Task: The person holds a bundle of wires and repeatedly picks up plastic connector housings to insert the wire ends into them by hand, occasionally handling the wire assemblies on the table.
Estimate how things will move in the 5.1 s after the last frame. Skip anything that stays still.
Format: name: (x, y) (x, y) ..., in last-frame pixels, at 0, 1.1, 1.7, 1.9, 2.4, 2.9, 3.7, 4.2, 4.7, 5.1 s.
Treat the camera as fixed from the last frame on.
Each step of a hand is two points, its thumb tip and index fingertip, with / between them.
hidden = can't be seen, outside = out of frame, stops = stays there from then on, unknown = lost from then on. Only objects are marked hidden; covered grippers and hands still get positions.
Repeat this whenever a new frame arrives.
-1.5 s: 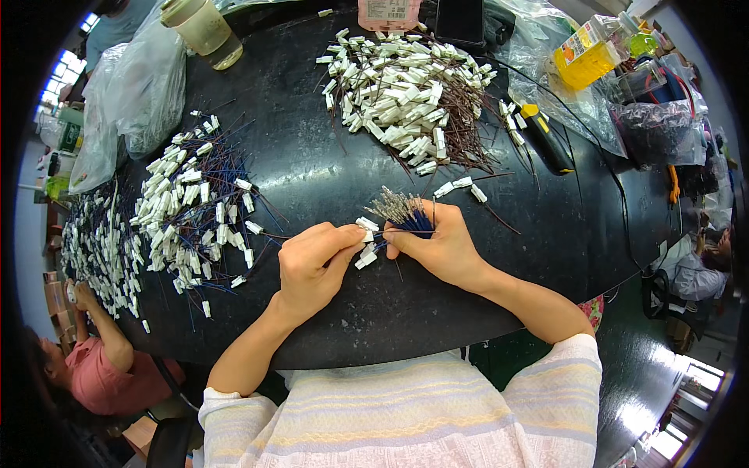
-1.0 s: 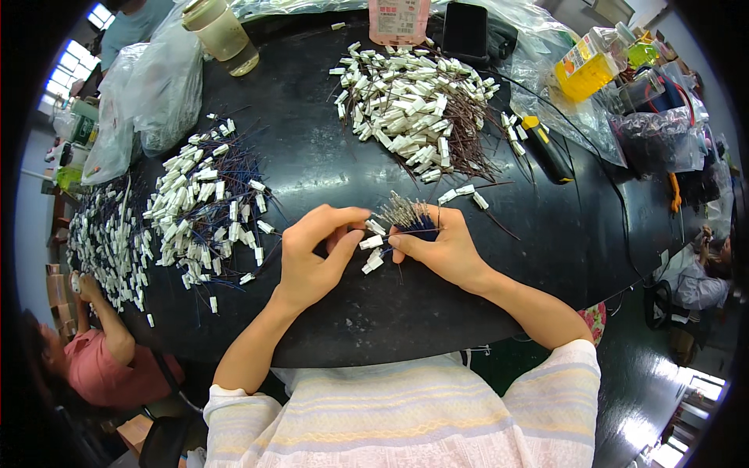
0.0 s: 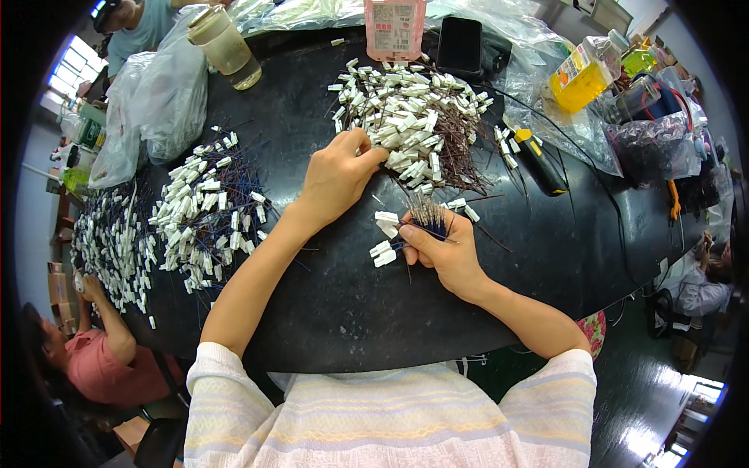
bundle of blue wires with metal terminals: (431, 221) (427, 227) (428, 231) (434, 222) (432, 229) (417, 245) (420, 231) (514, 165) (507, 165) (424, 228)
white connector with brown wire: (379, 248) (385, 263) (392, 271) (398, 270) (395, 275) (386, 280) hidden hidden hidden hidden
white connector with brown wire: (384, 257) (391, 273) (396, 281) (408, 274) (405, 283) (386, 290) hidden hidden hidden hidden
white connector with brown wire: hidden (382, 231) (382, 241) (388, 235) (390, 236) (373, 250) hidden hidden hidden hidden
white connector with brown wire: (439, 208) (439, 208) (439, 208) (439, 208) (439, 208) (439, 208) (439, 208) (439, 208) (398, 225) (366, 238)
left hand: (372, 163)/(382, 151) (362, 231)/(366, 220) (373, 249)/(380, 240) (376, 245)/(383, 237) (381, 249)/(386, 244) (394, 249)/(408, 241) (339, 282)/(364, 274) (204, 187)/(197, 167) (441, 209)/(439, 200) (369, 243)/(371, 235)
right hand: (406, 229)/(404, 228) (402, 239)/(402, 237) (401, 242)/(400, 240) (404, 241)/(403, 232) (401, 246)/(403, 243) (396, 258)/(392, 250) (402, 262)/(405, 259) (507, 158)/(490, 151) (490, 159)/(490, 162) (403, 242)/(408, 243)

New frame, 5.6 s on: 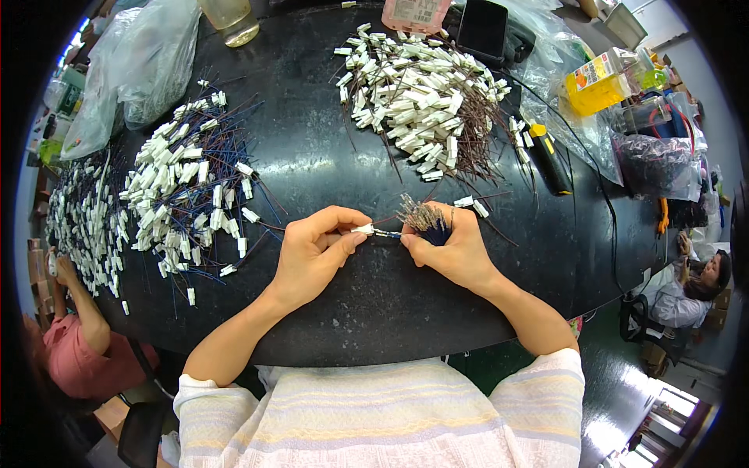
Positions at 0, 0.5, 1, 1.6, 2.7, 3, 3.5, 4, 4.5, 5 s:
bundle of blue wires with metal terminals: (429, 223) (441, 216) (425, 228) (403, 293) (429, 230) (426, 229) (422, 233) (434, 221) (428, 211) (423, 221)
white connector with brown wire: (363, 230) (372, 237) (383, 243) (366, 315) (374, 244) (374, 244) (376, 257) (383, 254) (379, 246) (379, 261)
white connector with brown wire: (480, 208) (480, 208) (480, 208) hidden (362, 233) (367, 238) (376, 247) (380, 238) (378, 235) (373, 248)
white connector with brown wire: (463, 201) (463, 201) (463, 201) (463, 201) (463, 201) (463, 201) (463, 201) (463, 201) (381, 203) (381, 225)
left hand: (362, 237)/(367, 221) (369, 243)/(374, 230) (376, 248)/(382, 234) (459, 217)/(482, 209) (361, 235)/(367, 225) (360, 242)/(367, 230) (370, 251)/(376, 241) (373, 243)/(382, 234) (369, 211)/(373, 199) (371, 230)/(375, 217)
right hand: (406, 241)/(409, 238) (410, 235)/(411, 227) (400, 244)/(402, 238) (394, 300)/(390, 293) (405, 243)/(407, 239) (402, 244)/(405, 239) (400, 251)/(401, 247) (404, 240)/(406, 236) (414, 229)/(407, 219) (407, 242)/(401, 234)

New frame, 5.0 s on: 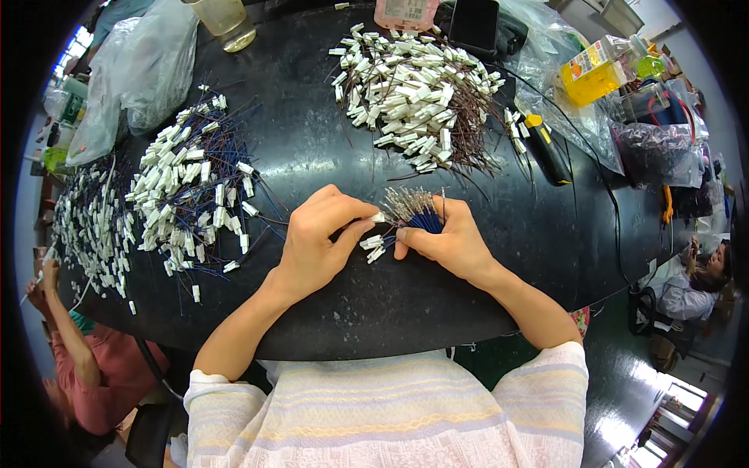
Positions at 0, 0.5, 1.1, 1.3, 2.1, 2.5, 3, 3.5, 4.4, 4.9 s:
bundle of blue wires with metal terminals: (419, 214) (418, 209) (415, 218) (415, 220) (417, 221) (423, 221) (421, 224) (444, 193) (428, 201) (425, 212)
white connector with brown wire: (377, 218) (381, 229) (382, 230) (386, 232) (391, 233) (383, 234) (378, 233) hidden hidden hidden
white connector with brown wire: hidden hidden hidden hidden hidden hidden hidden hidden (355, 176) (365, 222)
left hand: (369, 224)/(372, 211) (372, 233)/(375, 223) (365, 234)/(375, 225) (367, 239)/(379, 227) (376, 237)/(385, 227) (371, 237)/(379, 225) (369, 229)/(383, 207) (231, 201)/(247, 173) (358, 179)/(354, 175) (366, 230)/(368, 217)
right hand: (404, 235)/(399, 227) (404, 231)/(402, 225) (403, 235)/(393, 227) (404, 239)/(395, 233) (402, 240)/(399, 236) (403, 238)/(404, 236) (405, 239)/(400, 227) (424, 210)/(423, 211) (410, 210)/(404, 206) (404, 226)/(407, 217)

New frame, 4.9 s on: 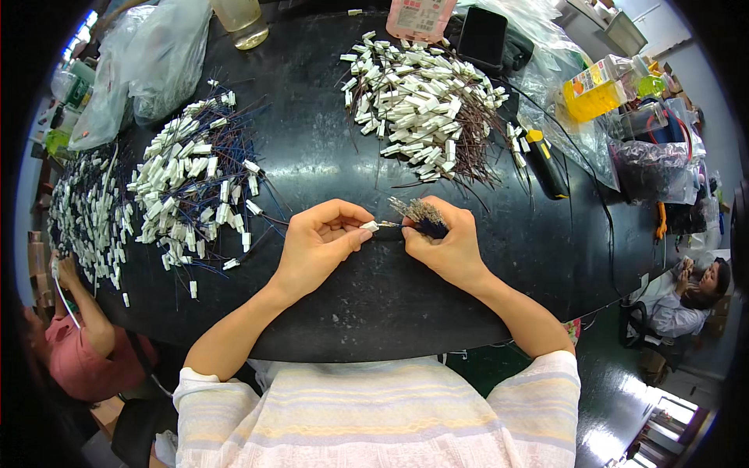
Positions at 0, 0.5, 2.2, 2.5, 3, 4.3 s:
bundle of blue wires with metal terminals: (427, 219) (426, 221) (426, 213) (427, 211) (441, 192) (428, 209)
white connector with brown wire: (369, 226) (382, 235) hidden (383, 238) (388, 217) (385, 244)
white connector with brown wire: hidden hidden (390, 224) (386, 225) (397, 202) (386, 231)
left hand: (370, 233)/(371, 221) (381, 244)/(382, 233) (383, 229)/(387, 219) (380, 229)/(385, 216) (385, 130)/(381, 122) (378, 224)/(381, 215)
right hand: (406, 232)/(409, 223) (404, 233)/(406, 223) (405, 226)/(408, 222) (405, 225)/(408, 221) (416, 207)/(420, 207) (408, 224)/(409, 218)

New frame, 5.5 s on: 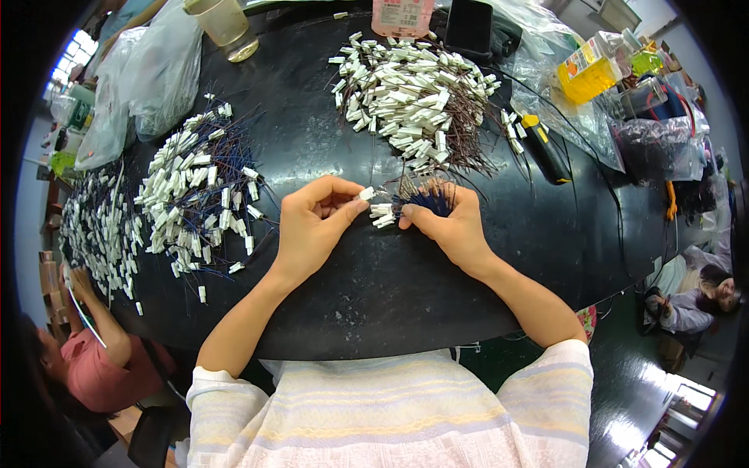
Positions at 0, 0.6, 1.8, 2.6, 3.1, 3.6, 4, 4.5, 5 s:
white connector with brown wire: (383, 221) (384, 228) (387, 235) (388, 230) (386, 229) (385, 230) (386, 230) (386, 239) (401, 248)
white connector with brown wire: (380, 214) (380, 218) (384, 227) (383, 222) (381, 221) (382, 221) (383, 221) (385, 231) (392, 238)
white connector with brown wire: (365, 194) (364, 202) (377, 213) (367, 190) (371, 202) (365, 197) (373, 209) (379, 217) (380, 216)
left hand: (363, 201)/(362, 191) (359, 210)/(352, 204) (367, 216)/(366, 211) (365, 192)/(372, 181) (366, 205)/(374, 193) (363, 202)/(372, 190) (367, 213)/(369, 203) (374, 220)/(375, 215) (376, 219)/(377, 214)

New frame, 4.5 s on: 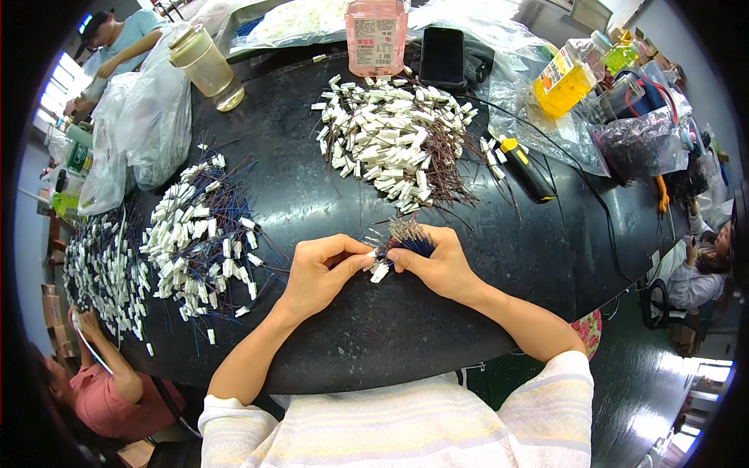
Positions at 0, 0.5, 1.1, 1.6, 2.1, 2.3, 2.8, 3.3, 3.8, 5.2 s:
bundle of blue wires with metal terminals: (414, 240) (417, 243) (410, 247) (423, 254) (467, 200) (459, 188) (523, 176) (478, 162) (513, 150) (408, 220)
pile of white connectors with brown wires: (396, 138) (396, 138) (396, 138) (396, 138) (396, 138) (396, 138) (396, 138) (391, 146) (390, 151) (367, 161)
white connector with brown wire: (379, 275) (394, 282) (387, 278) hidden hidden hidden hidden hidden hidden hidden
left hand: (367, 258)/(368, 253) (368, 257)/(369, 252) (374, 260)/(376, 255) (398, 264)/(403, 254) (217, 245)/(214, 230) (187, 220)/(174, 197) (323, 181)/(309, 125) (435, 135)/(414, 114) (373, 90)/(365, 81) (340, 218)/(328, 212)
right hand: (391, 254)/(394, 256) (390, 256)/(391, 250) (392, 256)/(388, 253) (400, 257)/(394, 247) (436, 218)/(433, 223) (437, 211)/(426, 213) (508, 169)/(504, 169) (468, 158)/(468, 167) (492, 144)/(488, 149) (385, 230)/(388, 225)

